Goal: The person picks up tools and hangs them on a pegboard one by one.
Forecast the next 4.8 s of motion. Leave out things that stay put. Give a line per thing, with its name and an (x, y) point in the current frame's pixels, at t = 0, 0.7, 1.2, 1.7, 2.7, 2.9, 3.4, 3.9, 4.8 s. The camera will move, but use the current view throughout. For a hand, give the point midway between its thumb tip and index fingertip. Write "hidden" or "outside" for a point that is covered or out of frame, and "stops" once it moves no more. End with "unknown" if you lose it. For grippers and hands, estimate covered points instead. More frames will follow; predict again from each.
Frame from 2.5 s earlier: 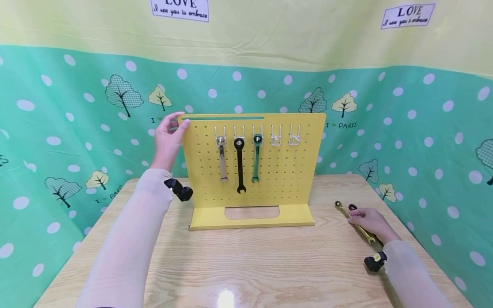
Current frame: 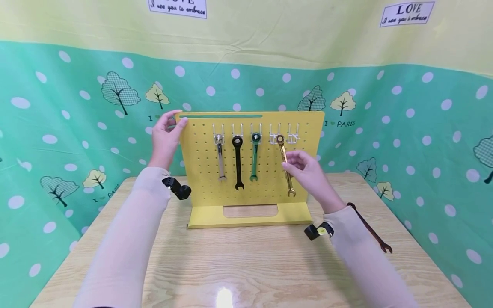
gold combination wrench: (286, 166) (280, 164) (276, 160) (275, 160) stops
right hand: (281, 161) (276, 159) (272, 158) (271, 157) (274, 156) (275, 158) (286, 165) (307, 178) (351, 205)

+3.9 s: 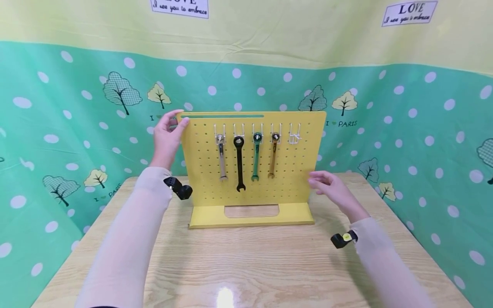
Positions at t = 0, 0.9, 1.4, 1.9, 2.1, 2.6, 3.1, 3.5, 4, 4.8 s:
dark red combination wrench: (371, 228) (371, 228) (371, 228) (371, 228) (370, 228) (369, 228) (368, 229) (364, 226) (351, 215) (328, 186)
right hand: (308, 178) (352, 206) (364, 219) (364, 222) (363, 222) (361, 223) (360, 222) (355, 220) (344, 209) (323, 179)

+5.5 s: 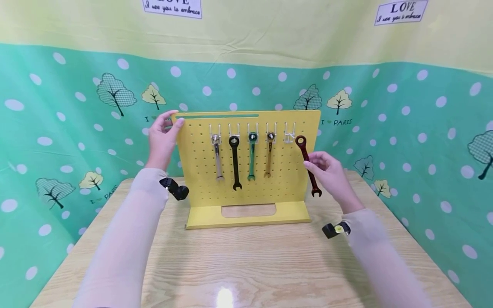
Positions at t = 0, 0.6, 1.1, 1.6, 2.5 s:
dark red combination wrench: (309, 167) (301, 165) (293, 163) (290, 159) (290, 159)
right hand: (304, 160) (297, 159) (290, 157) (287, 155) (294, 160)

